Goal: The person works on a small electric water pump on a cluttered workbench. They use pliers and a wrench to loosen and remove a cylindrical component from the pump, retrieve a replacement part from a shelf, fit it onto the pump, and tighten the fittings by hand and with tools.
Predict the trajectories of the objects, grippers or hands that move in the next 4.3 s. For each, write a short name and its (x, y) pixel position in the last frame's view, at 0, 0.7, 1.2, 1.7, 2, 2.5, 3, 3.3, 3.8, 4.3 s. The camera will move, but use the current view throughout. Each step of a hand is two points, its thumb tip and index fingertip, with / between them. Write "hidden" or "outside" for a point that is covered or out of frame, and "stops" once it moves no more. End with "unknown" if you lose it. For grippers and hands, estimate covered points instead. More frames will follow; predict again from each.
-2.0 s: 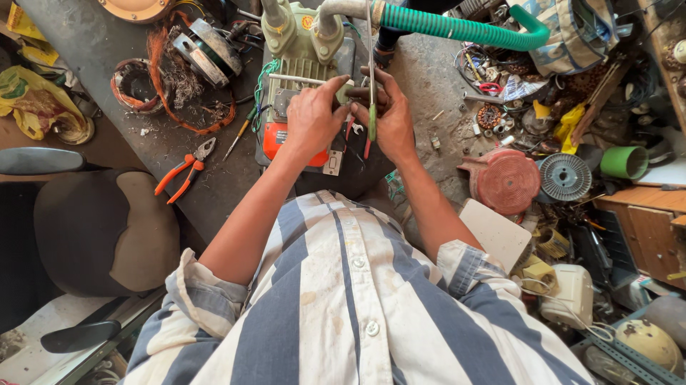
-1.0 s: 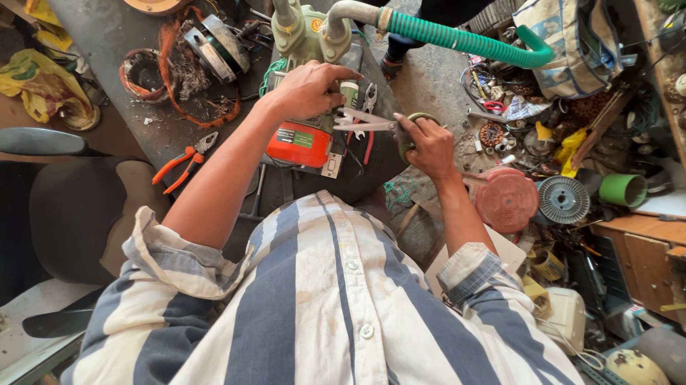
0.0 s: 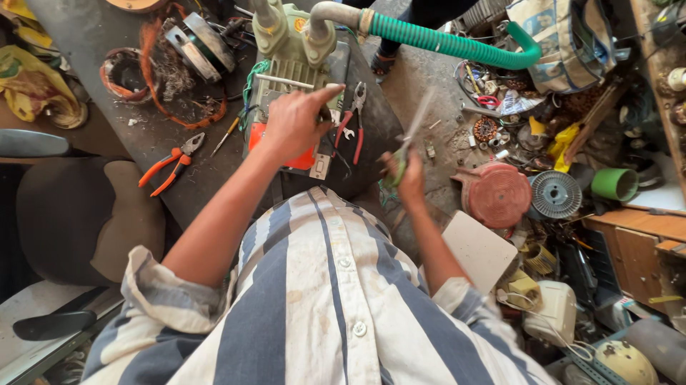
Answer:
green-handled metal scissors: (407, 141) (347, 133) (353, 175) (344, 182) (338, 163) (351, 147) (365, 130) (364, 146) (364, 114) (370, 91)
thin black wire: (341, 158) (330, 137) (335, 139) (332, 141) (324, 141) (333, 129) (335, 133) (341, 134) (344, 138) (348, 139)
left hand: (329, 123)/(342, 82) (335, 130)/(336, 83) (336, 135)/(318, 79) (335, 135)/(313, 80) (333, 131)/(289, 73) (331, 127)/(285, 75) (328, 131)/(296, 83) (333, 134)/(314, 88) (336, 140)/(321, 90) (344, 148)/(324, 91)
right hand: (379, 148)/(398, 125) (326, 133)/(346, 97) (346, 180)/(368, 146) (344, 187)/(355, 159) (349, 172)/(355, 141) (361, 161)/(358, 124) (365, 169)/(351, 142) (354, 173)/(352, 137) (356, 152)/(354, 119) (354, 136)/(360, 104)

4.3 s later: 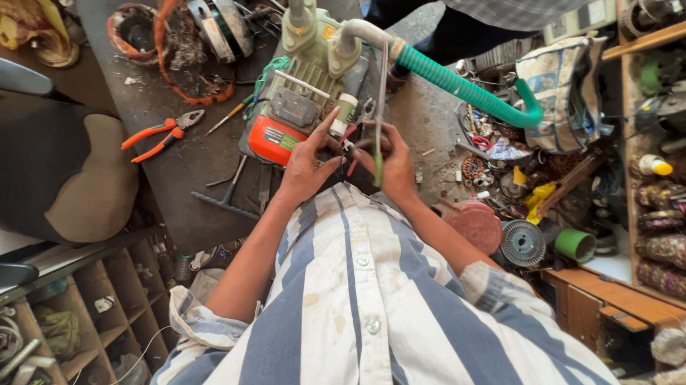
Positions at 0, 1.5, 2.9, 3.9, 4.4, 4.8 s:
green-handled metal scissors: (379, 123) (332, 122) stops
white cylindrical capacitor: (343, 114) (343, 114) (337, 147) (335, 151) (335, 145) (331, 139)
left hand: (341, 163)/(334, 105) (331, 162)/(330, 110) (332, 168)/(333, 121) (330, 168)/(327, 128) stops
right hand: (352, 154)/(365, 125) (349, 155)/(350, 145) (338, 114)/(330, 126) (334, 94)/(327, 113) (335, 144)/(328, 141) (330, 137)/(323, 133)

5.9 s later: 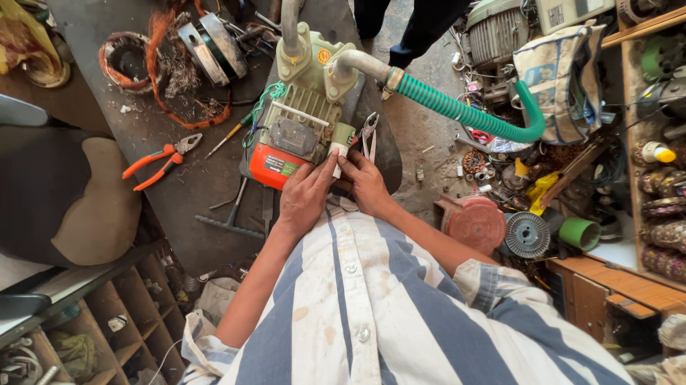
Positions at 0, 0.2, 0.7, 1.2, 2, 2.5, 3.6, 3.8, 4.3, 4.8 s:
white cylindrical capacitor: (339, 153) (339, 153) (337, 145) stops
left hand: (332, 179)/(336, 149) (332, 173)/(330, 140) (333, 163)/(319, 133) (325, 164)/(306, 128) (323, 168)/(320, 135) (328, 169)/(320, 135) (325, 178)/(309, 134) (335, 187)/(315, 139) (322, 180)/(322, 143) (322, 180)/(310, 148)
right hand: (341, 152)/(331, 147) (338, 153)/(337, 143) (336, 156)/(348, 117) (345, 152)/(343, 137) (351, 178)/(345, 169) (342, 176)/(338, 169) (338, 174)/(335, 166) (338, 174)/(337, 165) (329, 170)/(329, 163) (329, 169)/(327, 165)

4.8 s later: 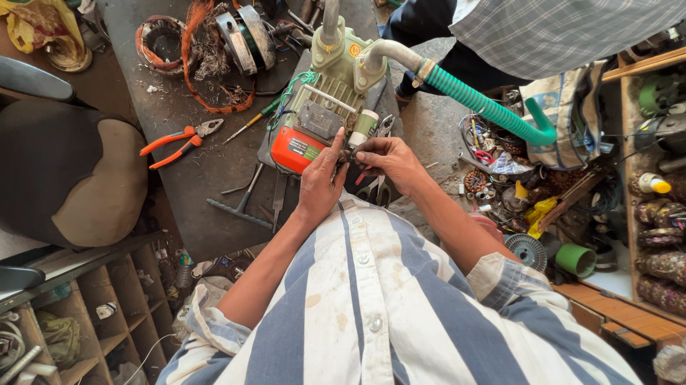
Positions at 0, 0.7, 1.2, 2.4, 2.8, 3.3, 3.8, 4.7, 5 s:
left hand: (346, 165)/(341, 129) (349, 168)/(346, 127) (348, 163)/(349, 115) (346, 165)/(346, 116) (347, 165)/(347, 115) (346, 166)/(347, 117) (345, 164)/(346, 117) (331, 162)/(334, 125) (333, 161)/(336, 122)
right hand: (355, 153)/(352, 151) (355, 157)/(360, 148) (362, 159)/(359, 144) (352, 162)/(353, 159) (355, 164)/(357, 158) (355, 166)/(359, 157) (357, 169)/(356, 155) (352, 162)/(355, 151) (350, 168)/(347, 152)

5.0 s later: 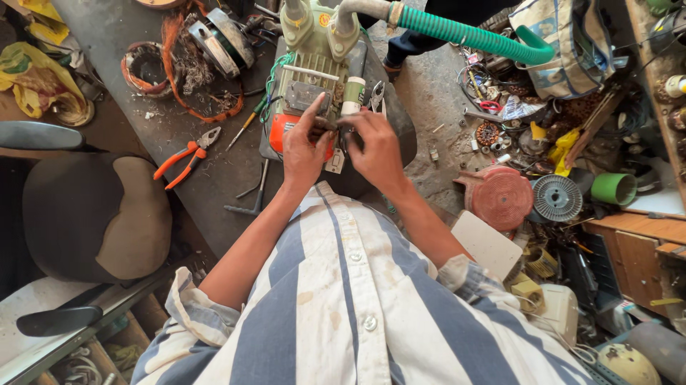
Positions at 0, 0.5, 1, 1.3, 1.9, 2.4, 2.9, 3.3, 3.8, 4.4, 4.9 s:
green-handled metal scissors: (379, 113) (379, 113) (379, 113) (379, 113) (377, 143) (408, 129) (338, 130) (372, 76) (376, 120) stops
thin black wire: (337, 126) (343, 143) (345, 160) (346, 156) (337, 144) (350, 140) (341, 140) (351, 125) stops
left hand: (330, 135)/(322, 92) (325, 139)/(327, 97) (335, 166)/(334, 144) (345, 170)/(336, 135) (337, 152)/(318, 109) (345, 148)/(322, 109) (345, 144)/(315, 108) (345, 129)/(315, 93) (344, 126)/(301, 91) (344, 124)/(286, 91) (343, 124)/(284, 91)
right hand: (347, 137)/(340, 119) (348, 154)/(349, 145) (359, 165)/(359, 160) (359, 146)/(357, 139) (366, 163)/(373, 131) (382, 170)/(388, 135) (357, 136)/(344, 116) (357, 121)/(360, 89) (389, 157)/(385, 120) (386, 151)/(380, 119) (404, 136)/(384, 112)

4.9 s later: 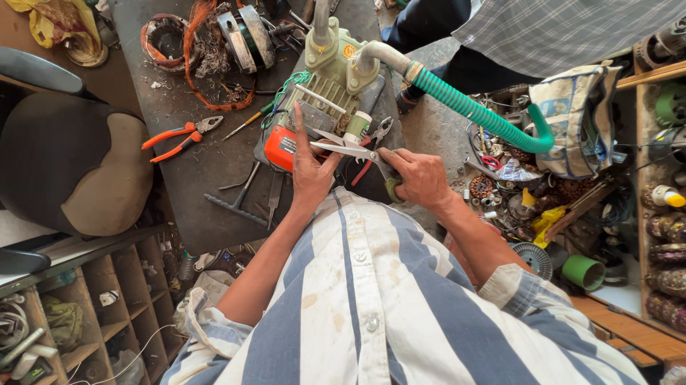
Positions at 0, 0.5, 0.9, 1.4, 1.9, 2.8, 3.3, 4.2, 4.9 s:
green-handled metal scissors: (369, 155) (367, 165) (403, 159) (373, 163) (355, 175) stops
thin black wire: (342, 154) (344, 154) (345, 154) (340, 165) (341, 172) stops
left hand: (340, 151)/(291, 105) (341, 153)/(297, 106) (338, 157)/(307, 109) (342, 179)/(313, 130) (338, 183)/(312, 129) (338, 174)/(305, 123) (337, 175)/(303, 124) (339, 171)/(296, 121) (336, 173)/(288, 126)
right hand: (395, 177)/(381, 150) (370, 199)/(369, 161) (395, 186)/(385, 165) (358, 187)/(378, 143) (358, 167)/(345, 154) (353, 173)/(347, 170) (349, 172)/(348, 167) (350, 169)/(356, 162) (349, 167)/(355, 160)

